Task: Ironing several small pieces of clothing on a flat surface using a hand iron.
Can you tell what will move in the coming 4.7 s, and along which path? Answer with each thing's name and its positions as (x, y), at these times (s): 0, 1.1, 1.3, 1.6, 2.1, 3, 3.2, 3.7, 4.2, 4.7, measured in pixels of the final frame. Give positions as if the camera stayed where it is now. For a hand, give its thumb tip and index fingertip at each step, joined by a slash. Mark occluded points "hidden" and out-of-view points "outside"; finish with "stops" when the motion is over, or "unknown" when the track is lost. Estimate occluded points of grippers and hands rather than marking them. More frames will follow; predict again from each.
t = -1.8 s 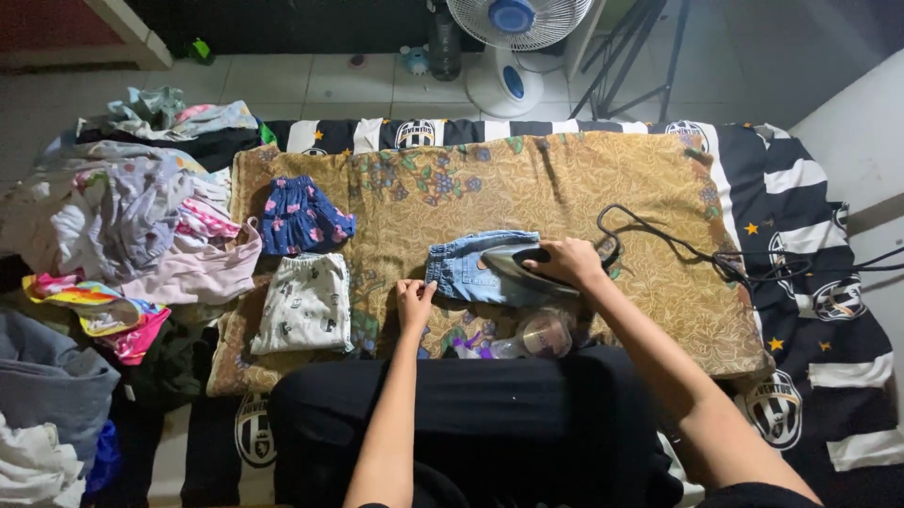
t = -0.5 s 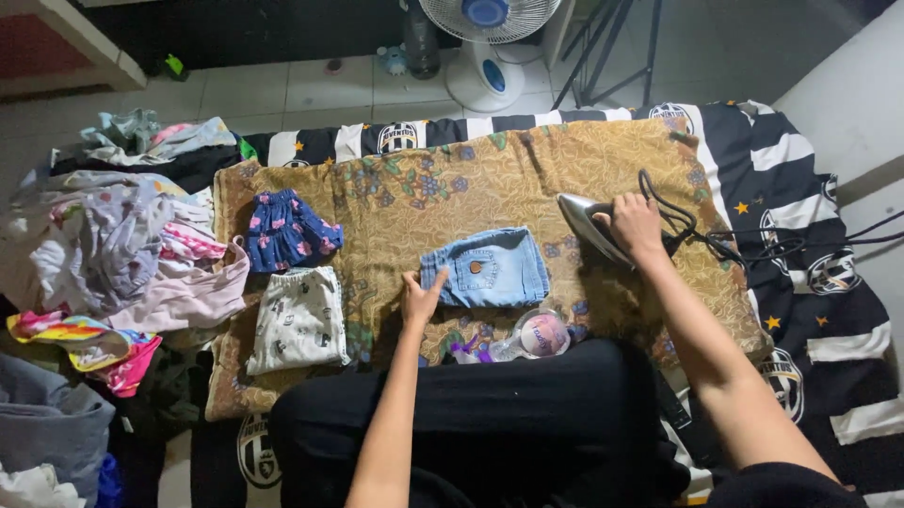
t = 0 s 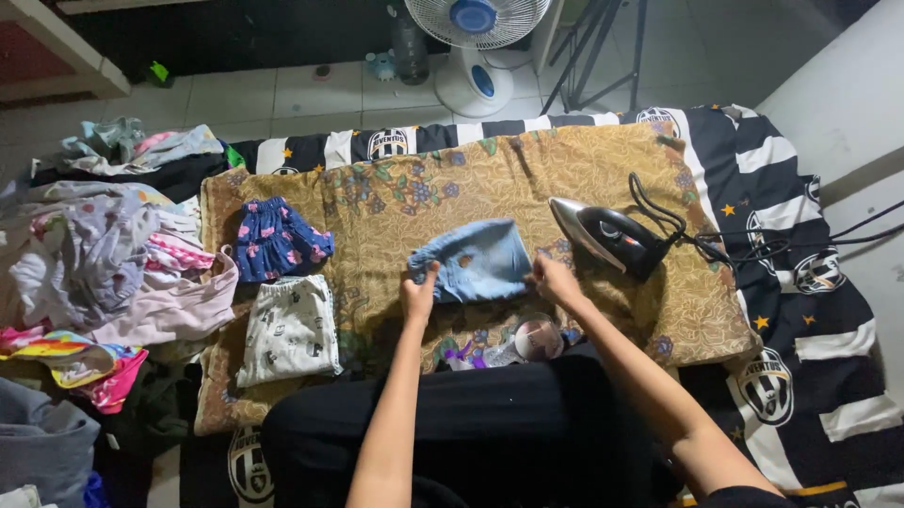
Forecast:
black and silver clothes iron: (610, 238) (610, 238) (610, 238) (610, 238) (606, 238) (532, 256) (528, 253) (520, 243) (529, 247) (589, 250)
small light blue denim shorts: (473, 264) (464, 261) (460, 260) (454, 262) (463, 260) stops
left hand: (439, 262)/(416, 270) (480, 285)/(448, 252) (474, 286)/(447, 252) (479, 289)/(446, 253) (455, 277)/(436, 255) (438, 278)/(418, 257) stops
right hand: (528, 279)/(535, 275) (519, 255)/(518, 238) (462, 265)/(456, 238) (472, 245)/(473, 214) (597, 232)/(619, 220) (519, 253)/(537, 243) (517, 249)/(533, 241) (505, 235)/(525, 229) (509, 244)/(527, 238) (577, 231)/(598, 233)

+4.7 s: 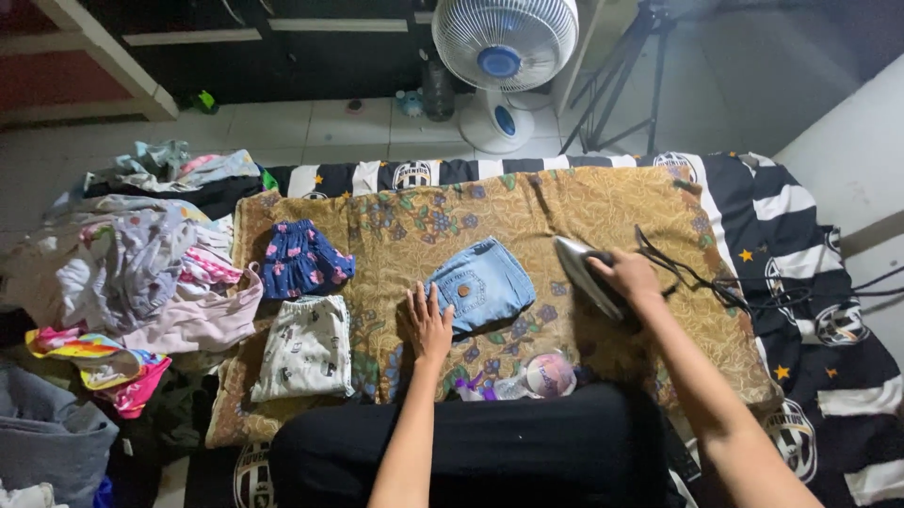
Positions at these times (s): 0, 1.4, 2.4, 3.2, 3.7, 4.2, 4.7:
black and silver clothes iron: (599, 279) (640, 273) (587, 269) (523, 287) (531, 282) (533, 284) (552, 292)
small light blue denim shorts: (479, 286) (494, 266) (494, 286) stops
left hand: (452, 305)/(434, 283) (451, 289)/(465, 282) (457, 307)/(444, 306) (452, 307)/(440, 309) (452, 307)/(441, 309) (452, 307)/(439, 307) (473, 277)/(474, 267)
right hand: (587, 260)/(608, 264) (556, 282)/(540, 282) (568, 260)/(583, 253) (506, 291)/(519, 276) (513, 282)/(531, 273) (517, 282)/(534, 272) (542, 290)/(552, 277)

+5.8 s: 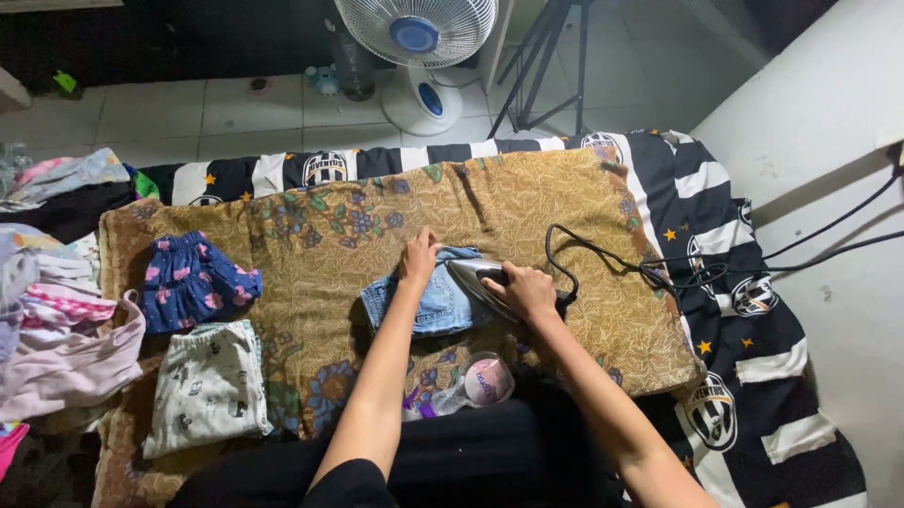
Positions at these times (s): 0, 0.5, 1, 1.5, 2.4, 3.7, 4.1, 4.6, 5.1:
black and silver clothes iron: (499, 286) (487, 282) (503, 280) (552, 255) (563, 264) stops
small light blue denim shorts: (435, 296) (443, 302) (443, 302) (443, 302) (439, 315) stops
left hand: (441, 244)/(435, 241) (413, 290)/(389, 284) (412, 290)/(389, 282) (414, 303)/(394, 287) (465, 296)/(461, 283) (459, 296)/(462, 283) (473, 295)/(460, 274) (469, 296)/(452, 263) (466, 285)/(445, 253)
right hand: (484, 282)/(508, 278) (475, 274)/(498, 270) (488, 272)/(509, 266) (538, 240)/(555, 226) (477, 290)/(487, 280) (481, 262)/(485, 258) (475, 270)/(478, 260) (481, 276)/(478, 262) (499, 270)/(519, 229)

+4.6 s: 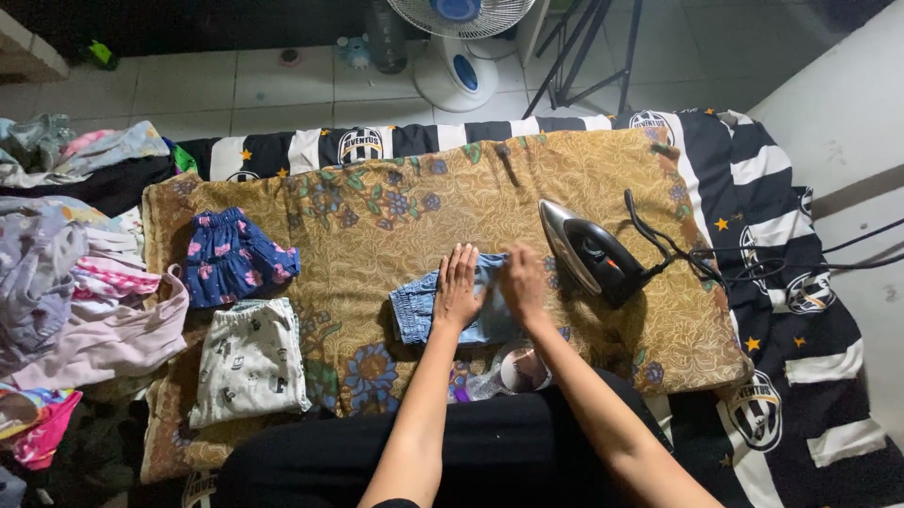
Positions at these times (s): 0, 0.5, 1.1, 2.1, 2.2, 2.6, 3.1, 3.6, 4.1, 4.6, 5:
black and silver clothes iron: (592, 254) (592, 254) (554, 262) (507, 293) (490, 302) (481, 293) (480, 299) (501, 298) (570, 282) (619, 273) (619, 273)
small light blue denim shorts: (458, 301) (463, 303) (460, 298) (437, 312) (437, 312) (437, 312) (437, 312) (437, 312) (451, 304) (466, 307) (480, 255)
left hand: (493, 283)/(476, 248) (490, 272)/(470, 237) (418, 277)/(385, 284) (396, 290)/(386, 292) (397, 293)/(388, 295) (396, 294)/(388, 297) (394, 291)/(388, 296) (397, 292)/(387, 294) (394, 290)/(384, 295) (417, 294)/(407, 285) (464, 265)/(445, 217)
right hand: (505, 263)/(503, 248) (526, 258)/(549, 216) (533, 254)/(555, 248) (489, 306)/(509, 282) (475, 310)/(495, 288) (464, 293)/(484, 275) (465, 308)/(479, 287) (485, 289)/(505, 275) (547, 268)/(572, 261) (462, 374)/(447, 293) (499, 243)/(489, 220)

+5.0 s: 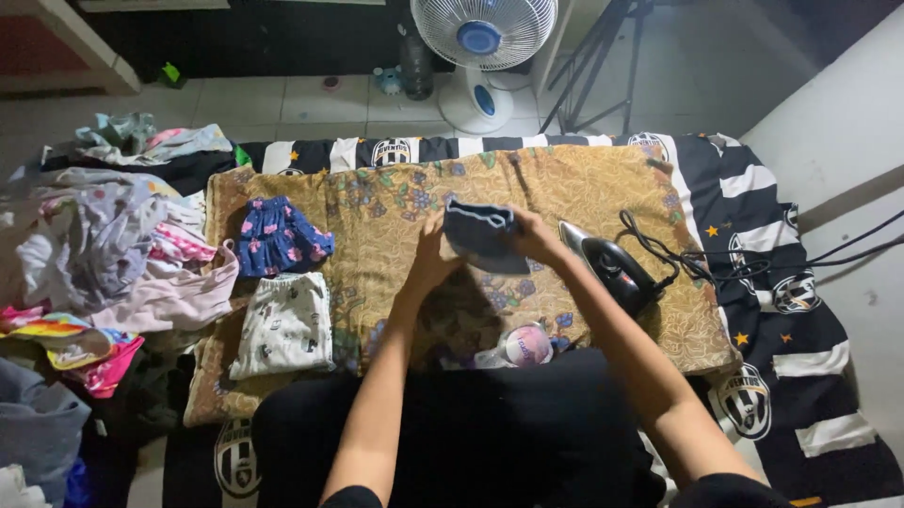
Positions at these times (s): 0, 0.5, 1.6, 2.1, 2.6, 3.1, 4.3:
black and silver clothes iron: (610, 268) (610, 268) (612, 265) (491, 279) (504, 277) (546, 280) (614, 271)
small light blue denim shorts: (483, 236) (484, 298) (477, 271) (477, 271) (477, 271) (477, 271) (451, 278)
left hand: (470, 253)/(456, 211) (458, 330)/(475, 308) (455, 301)/(446, 302) (450, 303)/(445, 305) (452, 301)/(444, 302) (450, 303)/(441, 305) (450, 274)/(441, 286)
right hand: (502, 237)/(494, 217) (519, 327)/(493, 320) (603, 255)/(626, 240) (478, 285)/(493, 267) (488, 277)/(507, 263) (527, 275)/(543, 261) (606, 242)/(628, 244)

